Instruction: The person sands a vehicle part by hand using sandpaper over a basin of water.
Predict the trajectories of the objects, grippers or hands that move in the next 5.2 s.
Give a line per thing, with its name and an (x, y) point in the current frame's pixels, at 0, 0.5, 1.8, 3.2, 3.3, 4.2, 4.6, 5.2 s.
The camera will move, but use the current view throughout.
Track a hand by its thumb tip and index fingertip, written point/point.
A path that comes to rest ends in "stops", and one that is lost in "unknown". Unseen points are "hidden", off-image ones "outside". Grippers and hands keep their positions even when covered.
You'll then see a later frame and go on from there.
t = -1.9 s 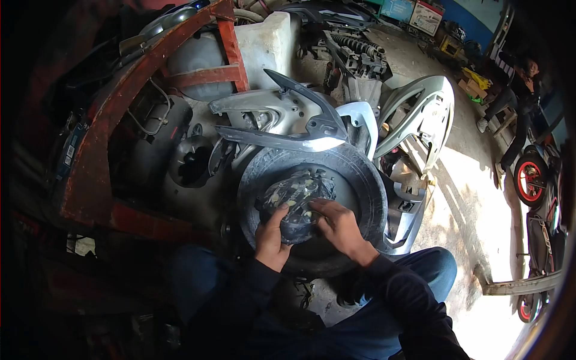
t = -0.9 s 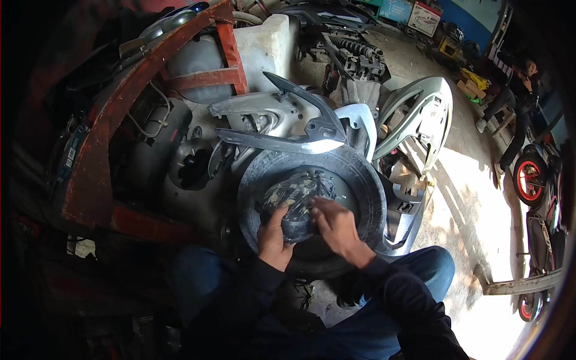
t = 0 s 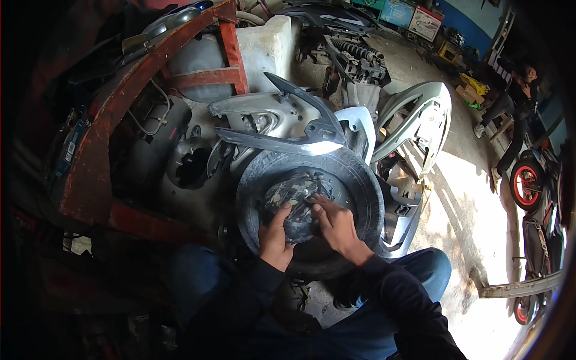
small piece of dark sandpaper: (312, 202) (307, 207) (326, 191) (322, 216) (324, 193) (304, 214) (301, 218) (309, 206)
right hand: (317, 207)/(314, 201) (313, 213)/(310, 205) (332, 199)/(330, 190) (325, 217)/(316, 201) (327, 202)/(322, 188) (310, 221)/(306, 212) (307, 220)/(306, 214) (310, 214)/(310, 211)

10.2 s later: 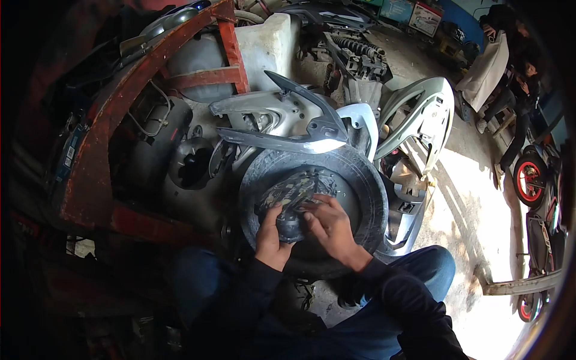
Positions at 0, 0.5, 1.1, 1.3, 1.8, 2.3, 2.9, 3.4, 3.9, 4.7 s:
small piece of dark sandpaper: (302, 211) (307, 208) (312, 203) (313, 202) (326, 194) (336, 188) (317, 207) hidden hidden (305, 214)
left hand: (279, 204)/(285, 201) (283, 205)/(286, 202) (281, 204)/(284, 200) (281, 204)/(284, 200) (270, 199)/(268, 193) (270, 200)/(272, 195) (269, 201)/(274, 198) (271, 202)/(274, 199) (279, 205)/(279, 199) (284, 204)/(283, 198)
right hand: (311, 211)/(308, 209) (313, 212)/(311, 208) (317, 208)/(316, 205) (318, 208)/(317, 203) (333, 209)/(333, 207) (335, 193)/(333, 185) (327, 211)/(316, 195) (317, 225)/(301, 201) (318, 234)/(300, 214) (314, 220)/(305, 208)

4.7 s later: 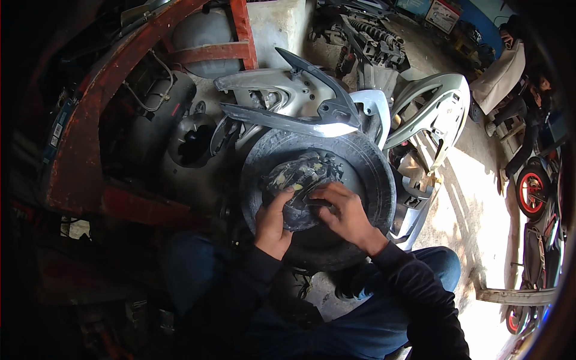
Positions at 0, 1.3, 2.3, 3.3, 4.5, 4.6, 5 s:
left hand: (292, 190)/(291, 183) (289, 186)/(288, 181) (290, 184)/(288, 179) (285, 180)/(290, 178) stops

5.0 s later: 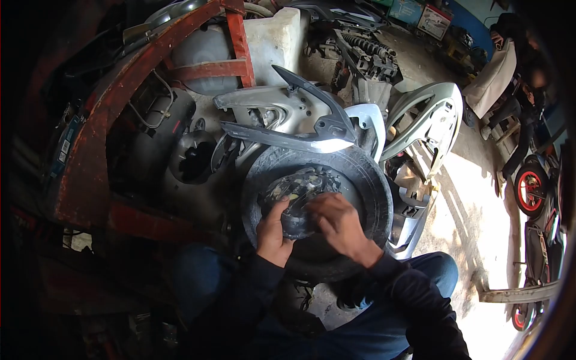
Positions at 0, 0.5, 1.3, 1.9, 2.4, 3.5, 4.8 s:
small piece of dark sandpaper: (311, 212) (315, 211) (310, 214) (318, 202) (317, 204) (314, 218) (324, 209)
left hand: (283, 197)/(288, 196) (285, 198)/(289, 196) (286, 200)/(289, 197) (289, 201)/(289, 198) (289, 202)/(289, 198) (292, 205)/(289, 199) (294, 208)/(289, 202)

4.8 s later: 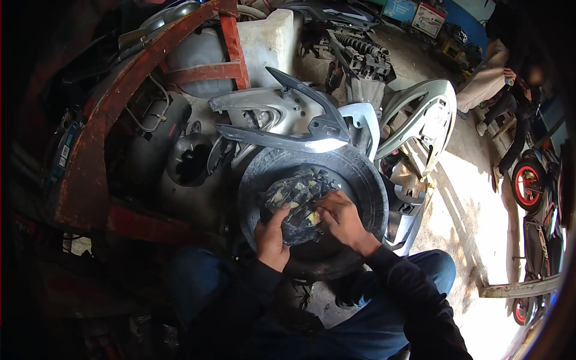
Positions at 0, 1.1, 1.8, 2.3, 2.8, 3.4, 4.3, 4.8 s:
small piece of dark sandpaper: (319, 208) (311, 215) (308, 221) (310, 221) (313, 216) (318, 210) (315, 206) (313, 209)
right hand: (321, 214)/(316, 210) (318, 220)/(312, 215) (314, 225)/(308, 218) (318, 224)/(312, 220) (318, 222)/(312, 217) (322, 214)/(318, 211) (317, 210)/(314, 206) (322, 214)/(314, 207)

